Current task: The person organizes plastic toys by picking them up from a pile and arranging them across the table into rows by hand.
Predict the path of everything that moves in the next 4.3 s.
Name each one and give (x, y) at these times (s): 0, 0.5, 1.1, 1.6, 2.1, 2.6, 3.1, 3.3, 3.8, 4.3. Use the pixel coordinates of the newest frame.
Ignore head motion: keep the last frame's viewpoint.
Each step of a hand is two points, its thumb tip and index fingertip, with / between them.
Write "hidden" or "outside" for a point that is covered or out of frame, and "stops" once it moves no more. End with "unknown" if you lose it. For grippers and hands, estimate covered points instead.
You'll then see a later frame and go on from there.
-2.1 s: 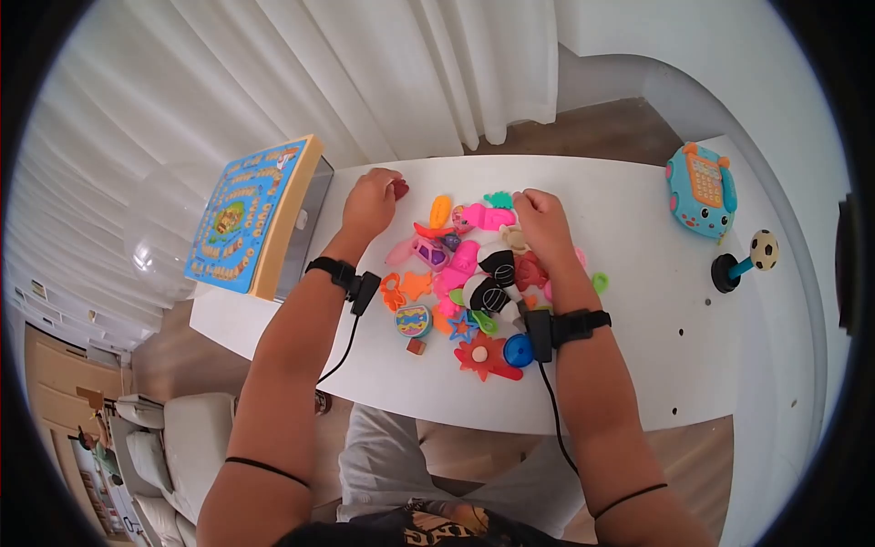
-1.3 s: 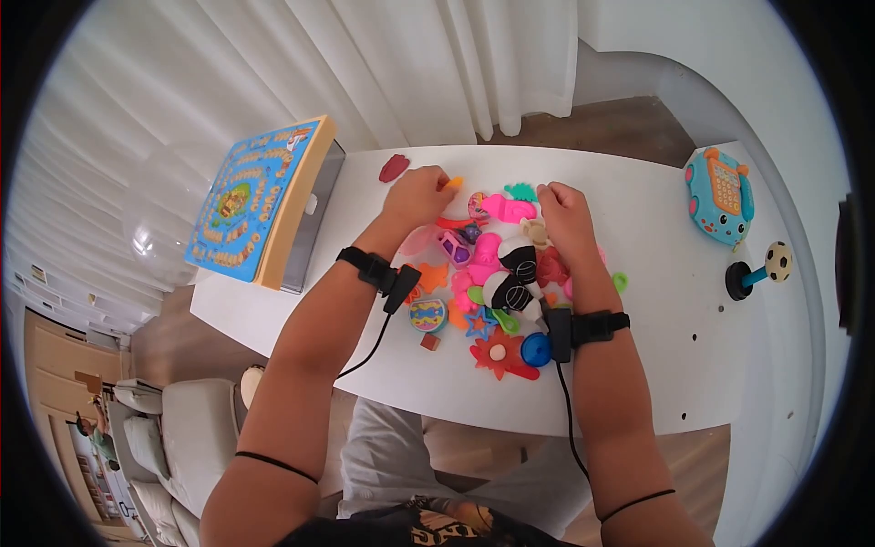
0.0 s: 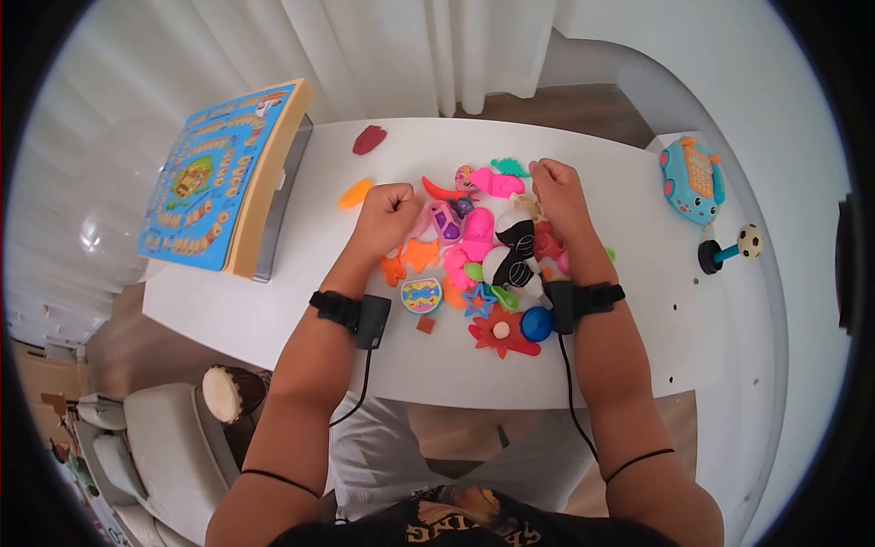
small black and white sneaker: (517, 235) (517, 226) (724, 167) (714, 157) (716, 166) stops
small black and white sneaker: (510, 271) (510, 271) (510, 271) (510, 271) (510, 271) (512, 264) (705, 132) (702, 149) (699, 153) hidden
right hand: (529, 165)/(536, 189) (501, 234)/(514, 213) (723, 156)/(737, 156) (716, 152)/(733, 141) (537, 302)/(552, 266) (517, 294)/(536, 275) (699, 152)/(706, 156) (702, 164)/(709, 168) (695, 171)/(710, 169) (659, 136)/(661, 132)

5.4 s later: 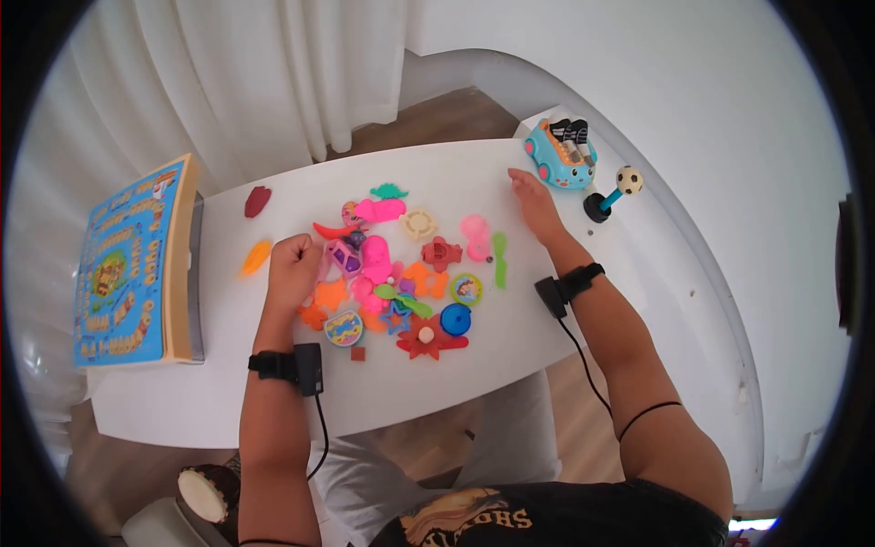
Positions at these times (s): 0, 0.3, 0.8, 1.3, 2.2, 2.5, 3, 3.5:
light pink fish mold: (324, 263) (324, 263) (324, 263) (324, 263) (299, 264) (284, 264) (261, 285) hidden
left hand: (316, 242)/(308, 265) (316, 242)/(308, 265) (284, 241)/(274, 252) (250, 260)/(246, 244) (304, 275)/(295, 253) (279, 277)/(275, 256) (252, 293)/(255, 283) (273, 266)/(256, 245)
right hand: (509, 186)/(506, 175) (499, 169)/(487, 168) (486, 174)/(479, 181) stops

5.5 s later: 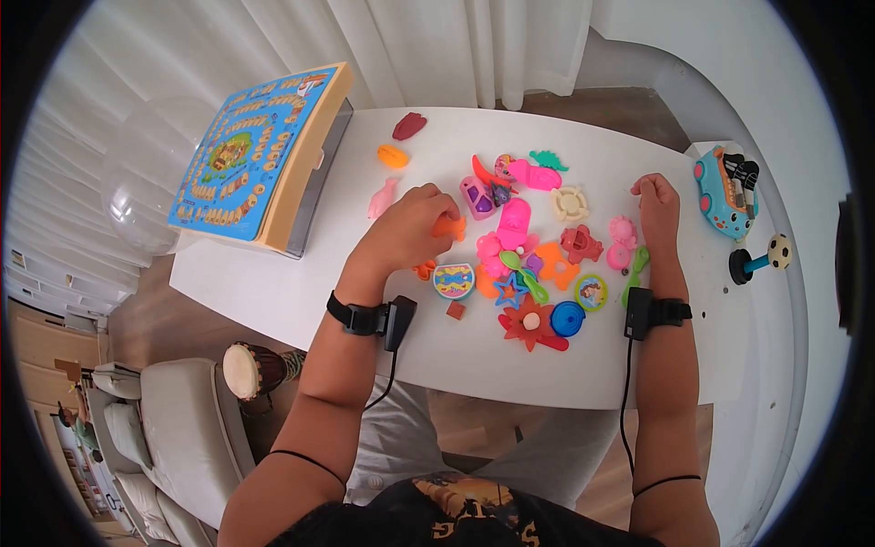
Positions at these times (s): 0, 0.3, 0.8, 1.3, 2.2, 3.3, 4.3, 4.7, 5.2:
light orange animal mold: (450, 227) (448, 227) (409, 237) (383, 241) (377, 242) (372, 240) (369, 245) stops
bright orange dough cutter: (425, 268) (425, 268) (425, 268) (425, 268) (425, 268) (425, 268) (416, 280) (406, 301) (356, 291)
left hand: (446, 238)/(451, 218) (446, 239)/(447, 219) (412, 248)/(403, 231) (380, 249)/(378, 232) (361, 244)/(363, 237) (364, 244)/(363, 233) (395, 259)/(394, 252) (392, 293)/(390, 287) (346, 288)/(343, 280)

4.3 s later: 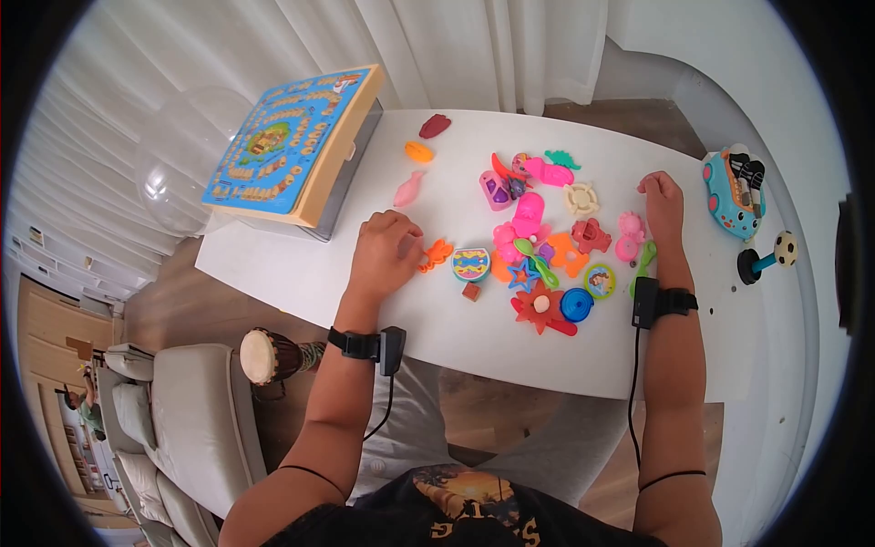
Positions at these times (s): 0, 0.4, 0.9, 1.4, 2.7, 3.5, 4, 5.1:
bright orange dough cutter: (435, 256) (424, 271) (380, 260) (385, 266) hidden hidden hidden hidden
red chili pepper mold: (500, 167) (500, 167) (500, 167) (500, 167) (500, 167) (500, 167) (484, 164) (475, 147)
small dark purple figure: (515, 186) (515, 186) (515, 186) (515, 186) (515, 186) (515, 186) (515, 186) (476, 180)
left hand: (417, 243)/(416, 236) (412, 274)/(411, 268) (369, 269)/(367, 261) (384, 282)/(385, 271) (489, 143)/(484, 140) (504, 143)/(514, 136) (466, 182)/(481, 156) (489, 193)/(480, 175)

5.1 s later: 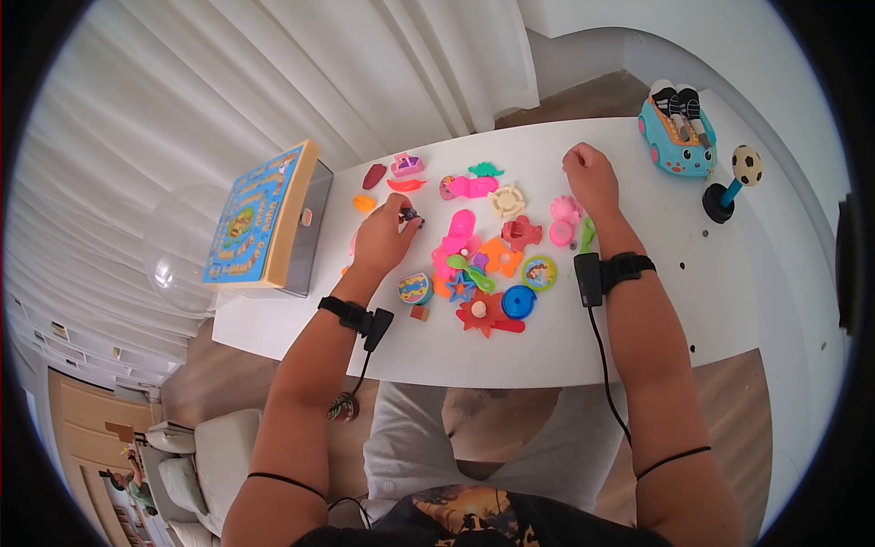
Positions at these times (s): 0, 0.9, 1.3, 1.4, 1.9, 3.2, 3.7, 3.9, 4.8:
round teal tub with patterned lid: (416, 287) (416, 287) (416, 287) (416, 287) (416, 287) (416, 287) (407, 259) (402, 245) (399, 251)
left hand: (419, 223)/(408, 210) (403, 213)/(393, 196) (404, 213)/(394, 195) (404, 214)/(394, 196) (406, 212)/(396, 192) (403, 230)/(393, 217) (414, 279)/(408, 254) (412, 263)/(406, 243) (405, 346)/(391, 311)

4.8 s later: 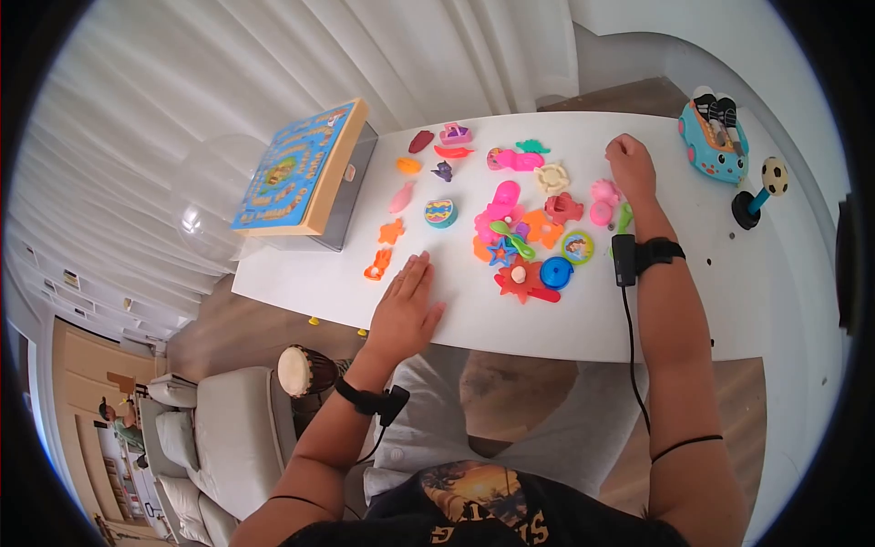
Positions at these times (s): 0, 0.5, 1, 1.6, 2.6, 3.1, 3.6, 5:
small round pink picture toy: (495, 157) (495, 157) (496, 154) (500, 146) (498, 139) stops
hot pink oblong mold: (506, 197) (506, 197) (506, 197) (506, 197) (490, 167) stops
pink scalloped mold: (487, 223) (487, 223) (487, 223) (487, 223) (487, 223) (487, 223) (489, 220) (483, 201)
left hand: (439, 306)/(429, 269) (435, 282)/(432, 247) (499, 189)/(501, 158) (489, 158)/(494, 132) (502, 186)/(487, 159) (498, 187)/(488, 160) (502, 267)/(501, 229) (520, 249)/(518, 208)

